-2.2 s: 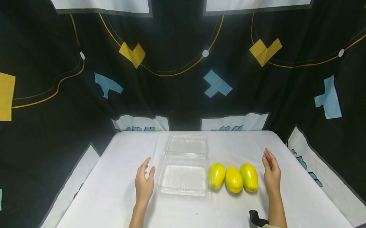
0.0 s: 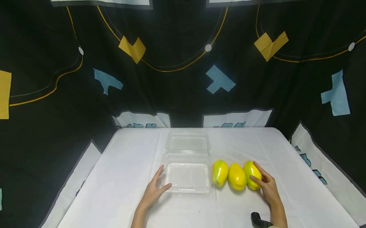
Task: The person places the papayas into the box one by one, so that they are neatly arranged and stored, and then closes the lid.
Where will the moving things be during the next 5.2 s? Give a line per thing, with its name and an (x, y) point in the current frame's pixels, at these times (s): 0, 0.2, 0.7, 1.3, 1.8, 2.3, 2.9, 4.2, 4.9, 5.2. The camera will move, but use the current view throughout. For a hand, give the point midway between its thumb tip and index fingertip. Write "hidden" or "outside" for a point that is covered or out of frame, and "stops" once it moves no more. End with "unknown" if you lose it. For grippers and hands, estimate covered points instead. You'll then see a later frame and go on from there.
yellow-green papaya: (253, 175) (253, 175) (254, 175) (256, 172) (256, 168) (247, 155) (216, 148) (174, 166) stops
right hand: (247, 167) (247, 168) (248, 167) (253, 164) (252, 161) (244, 149) (213, 143) (167, 159) stops

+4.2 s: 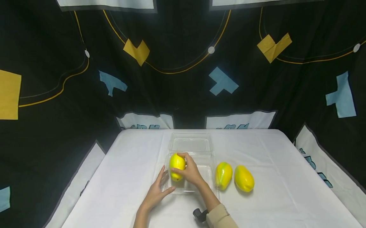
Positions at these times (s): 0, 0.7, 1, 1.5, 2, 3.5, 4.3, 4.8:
right hand: (170, 160) (169, 161) (170, 161) (170, 163) (171, 161) (233, 150) (247, 163) (239, 169)

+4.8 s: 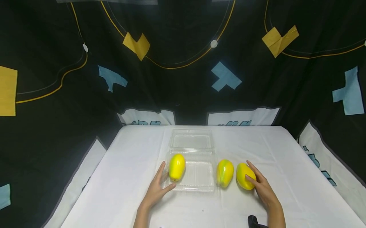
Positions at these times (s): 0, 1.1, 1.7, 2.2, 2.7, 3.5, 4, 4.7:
yellow papaya: (246, 176) (246, 178) (247, 179) (250, 178) (247, 169) (203, 164) (194, 169) (192, 174)
right hand: (241, 167) (238, 173) (239, 174) (242, 173) (240, 165) (198, 160) (186, 166) (184, 169)

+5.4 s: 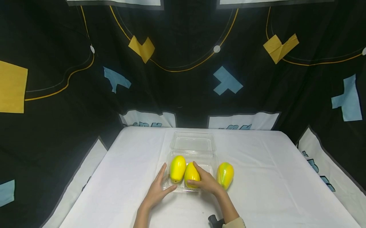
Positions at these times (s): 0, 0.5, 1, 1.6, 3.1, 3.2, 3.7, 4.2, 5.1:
yellow papaya: (192, 175) (192, 175) (193, 175) hidden (193, 176) (194, 175) (196, 176) (200, 176) (200, 176)

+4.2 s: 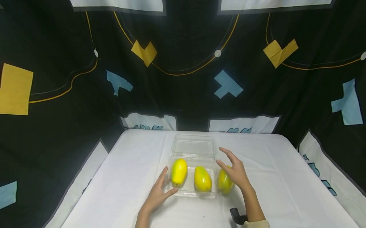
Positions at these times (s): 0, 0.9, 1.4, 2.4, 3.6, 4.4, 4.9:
green-streaked yellow papaya: (225, 180) (225, 180) (227, 179) (227, 179) (230, 176) (219, 165) (213, 167)
right hand: (213, 154) (219, 160) (218, 164) (218, 166) (222, 161) (211, 151) (205, 153)

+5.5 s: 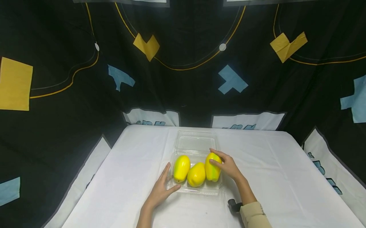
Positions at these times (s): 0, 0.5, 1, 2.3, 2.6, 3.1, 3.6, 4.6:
right hand: (205, 154) (205, 154) (205, 157) (218, 124) (222, 118) (219, 131) (214, 140) (215, 136)

